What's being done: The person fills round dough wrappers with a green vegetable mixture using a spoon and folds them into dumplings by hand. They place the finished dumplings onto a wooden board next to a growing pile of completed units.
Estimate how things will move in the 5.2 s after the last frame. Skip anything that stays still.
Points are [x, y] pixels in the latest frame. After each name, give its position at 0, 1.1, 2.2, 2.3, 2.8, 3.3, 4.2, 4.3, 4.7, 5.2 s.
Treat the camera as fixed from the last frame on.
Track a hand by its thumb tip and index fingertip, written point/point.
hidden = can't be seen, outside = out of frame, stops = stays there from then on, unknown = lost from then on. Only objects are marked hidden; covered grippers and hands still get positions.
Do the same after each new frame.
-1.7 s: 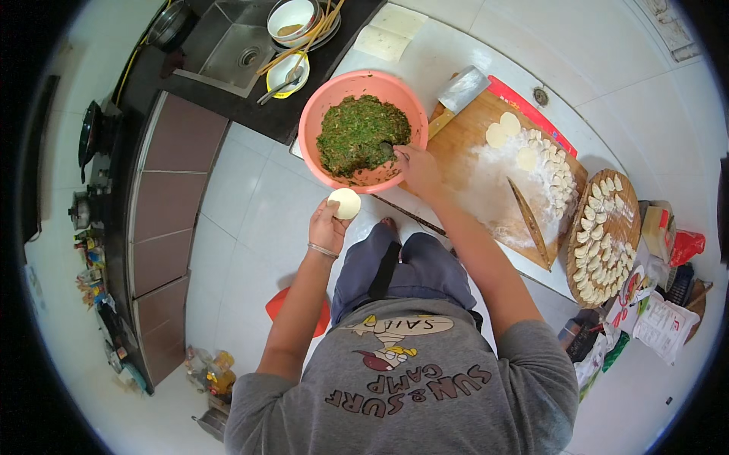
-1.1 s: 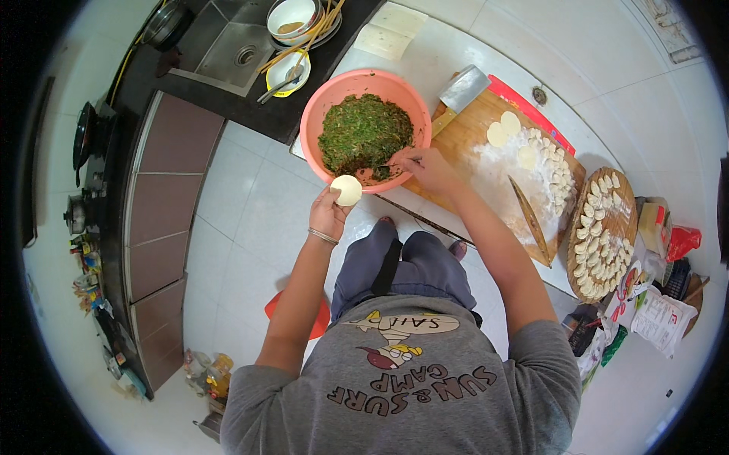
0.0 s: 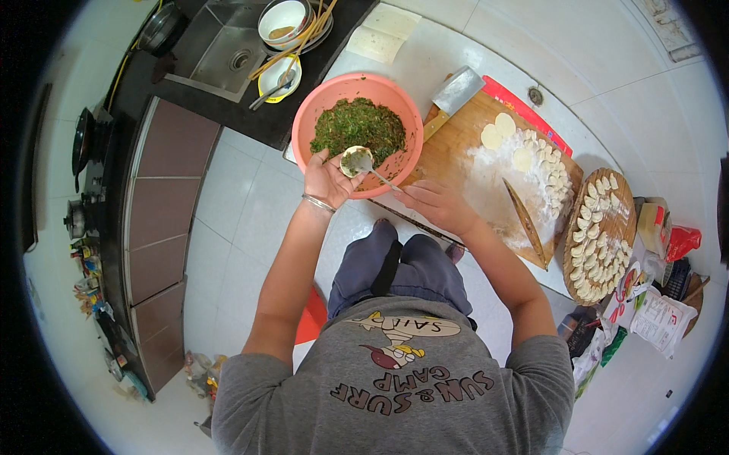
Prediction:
metal spoon: [378, 175] [387, 178] [408, 155] [408, 157] [400, 154] [392, 169] [412, 151] [397, 170] [432, 189] [496, 227]
round dough wrapper / dumpling: [357, 162] [360, 165] [365, 157] [366, 157] [365, 155] [365, 154] [354, 155] [360, 156] [422, 172] [576, 245]
left hand: [327, 148]/[354, 144] [334, 148]/[363, 147] [334, 141]/[367, 139] [334, 141]/[368, 138] [331, 137]/[367, 137] [331, 139]/[367, 139] [319, 142]/[352, 136] [322, 142]/[359, 136] [383, 148]/[424, 149] [572, 225]/[580, 229]
right hand: [417, 200]/[400, 193] [417, 195]/[405, 189] [437, 170]/[427, 165] [439, 168]/[428, 163] [433, 175]/[424, 167] [426, 186]/[416, 180] [428, 164]/[422, 156] [406, 173]/[401, 165] [449, 188]/[455, 171] [578, 261]/[585, 261]

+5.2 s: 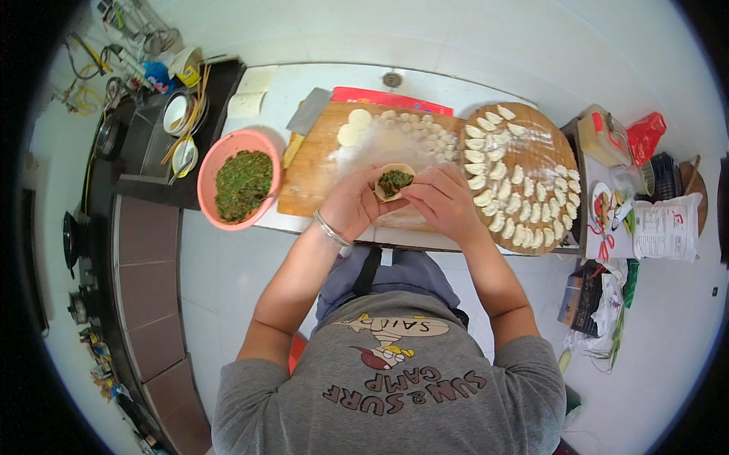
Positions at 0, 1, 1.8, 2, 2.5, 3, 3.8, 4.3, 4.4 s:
round dough wrapper / dumpling: [394, 182] [479, 203] [473, 182] [473, 185] [470, 188] [473, 190] stops
left hand: [372, 164]/[401, 165] [483, 185]/[490, 187] [443, 160]/[470, 166] [445, 163]/[471, 169] [448, 171]/[470, 175] [454, 171]/[473, 177] [456, 171]/[475, 176] [462, 180]/[479, 182] [463, 181]/[479, 183]
right hand: [411, 198]/[410, 192] [496, 207]/[498, 198] [496, 198]/[499, 188] [487, 200]/[494, 192] [490, 197]/[495, 193] [494, 194]/[497, 190] [491, 200]/[494, 191] stops

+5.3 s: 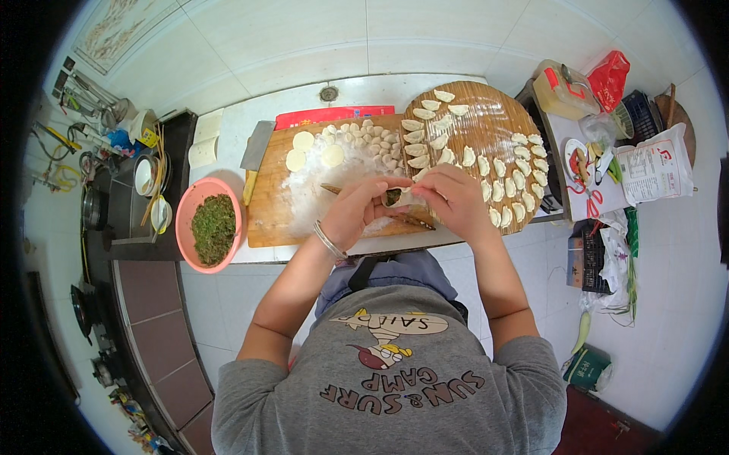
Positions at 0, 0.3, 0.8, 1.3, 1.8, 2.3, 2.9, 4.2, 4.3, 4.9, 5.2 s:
round dough wrapper / dumpling: [398, 197] [398, 198] [398, 189] [403, 202] [405, 208] [405, 201] [409, 205] [408, 211] [407, 211] [409, 213] [413, 206]
left hand: [383, 183]/[406, 182] [385, 183]/[408, 181] [370, 167]/[410, 165] [391, 179]/[417, 174] [395, 182]/[417, 175] [381, 180]/[418, 177] [398, 189]/[419, 176] [390, 181]/[423, 186] [389, 181]/[422, 186] [387, 179]/[424, 195] [383, 172]/[424, 184]

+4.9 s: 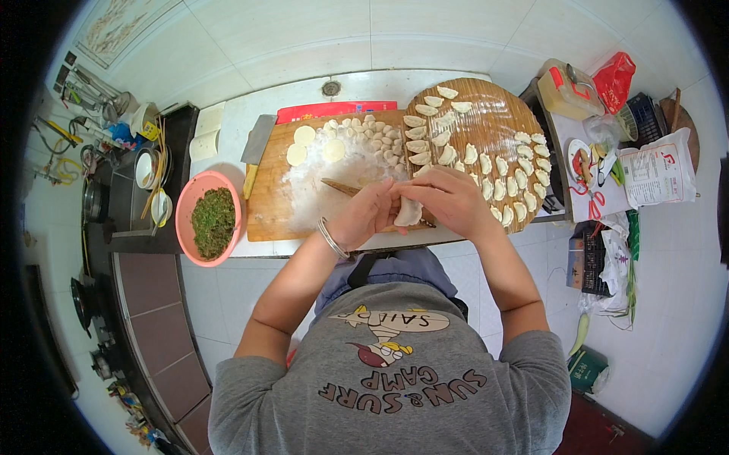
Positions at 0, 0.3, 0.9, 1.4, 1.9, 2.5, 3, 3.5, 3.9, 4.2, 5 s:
round dough wrapper / dumpling: [408, 210] [412, 203] [395, 168] [396, 169] [403, 172] [406, 175] [413, 180] [412, 181] [412, 184] [417, 186] [420, 188]
left hand: [386, 175]/[424, 192] [382, 168]/[424, 181] [354, 155]/[401, 146] [354, 156]/[400, 147] [363, 164]/[406, 151] [366, 162]/[410, 151] [379, 168]/[422, 160] [380, 162]/[425, 162] [389, 163]/[428, 168] [395, 164]/[434, 171] [405, 164]/[439, 170]
right hand: [420, 202]/[412, 191] [422, 194]/[412, 176] [421, 190]/[424, 185] [426, 189]/[427, 186] [420, 190]/[425, 185] [436, 190]/[434, 179] [432, 191]/[436, 185] [439, 191]/[435, 183] stops

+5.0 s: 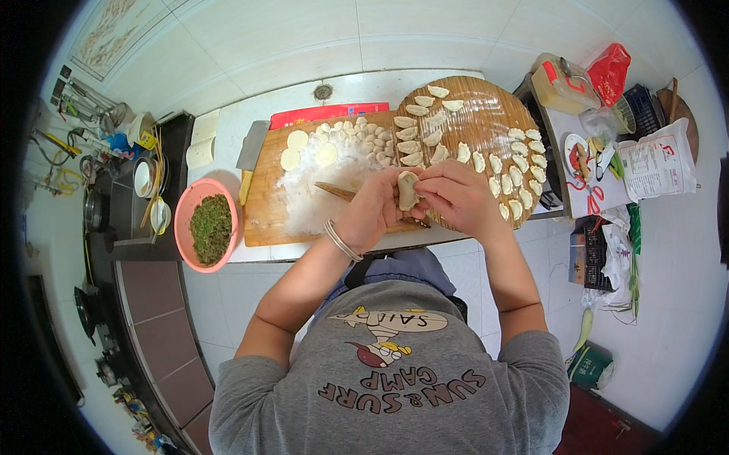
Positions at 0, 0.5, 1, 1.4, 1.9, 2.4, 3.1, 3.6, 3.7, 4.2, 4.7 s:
round dough wrapper / dumpling: [407, 190] [407, 188] [410, 199] [415, 203] [415, 204] [420, 187] [470, 185] [498, 153] [497, 153] [501, 149] [501, 149]
left hand: [390, 166]/[426, 172] [393, 168]/[426, 173] [398, 170]/[433, 185] [398, 168]/[438, 193] [401, 170]/[438, 194] [389, 157]/[442, 167] [463, 173]/[472, 176] [466, 159]/[467, 167] [464, 159]/[465, 167] [391, 173]/[403, 175] [325, 163]/[314, 160]
right hand: [429, 194]/[426, 187] [437, 187]/[434, 177] [432, 194]/[425, 185] [435, 193]/[431, 188] [433, 194]/[426, 185] [469, 174]/[468, 164] [464, 188]/[471, 176] [499, 158]/[503, 150] [501, 157]/[503, 150] [467, 153]/[469, 147] [367, 175]/[368, 169]

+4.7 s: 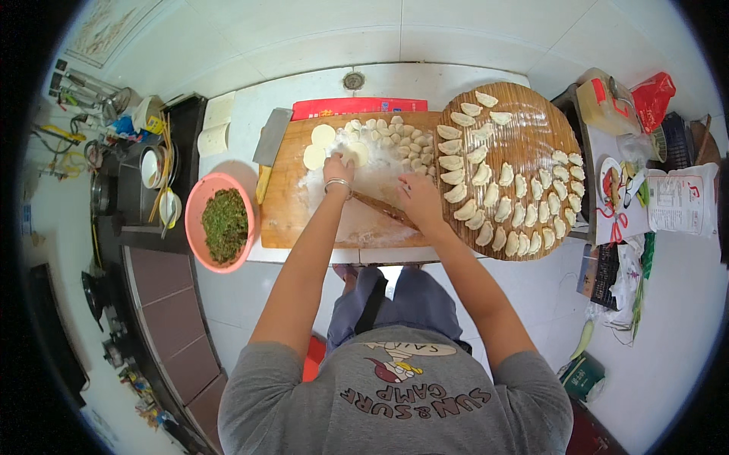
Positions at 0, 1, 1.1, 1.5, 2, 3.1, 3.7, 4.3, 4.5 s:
metal spoon: hidden [253, 234] [253, 234] [238, 238] [228, 258] [234, 238] [210, 234] [210, 246] [217, 248]
round dough wrapper: [354, 155] [238, 262] [226, 277] [217, 292] [215, 291] [212, 282] [198, 254] [199, 249] [202, 247]
left hand: [351, 161]/[340, 156] [243, 258]/[243, 243] [231, 273]/[230, 260] [221, 290]/[222, 281] [219, 289]/[221, 280] [210, 279]/[216, 270] [186, 251]/[200, 234] [187, 248]/[204, 232] [190, 246]/[205, 232]
right hand: [401, 188]/[402, 180] [276, 241]/[279, 220] [262, 242]/[269, 220] [231, 236]/[239, 238] [230, 260]/[227, 255] [238, 221]/[238, 231] [219, 222]/[216, 227] [229, 252]/[216, 249] [241, 256]/[224, 256]

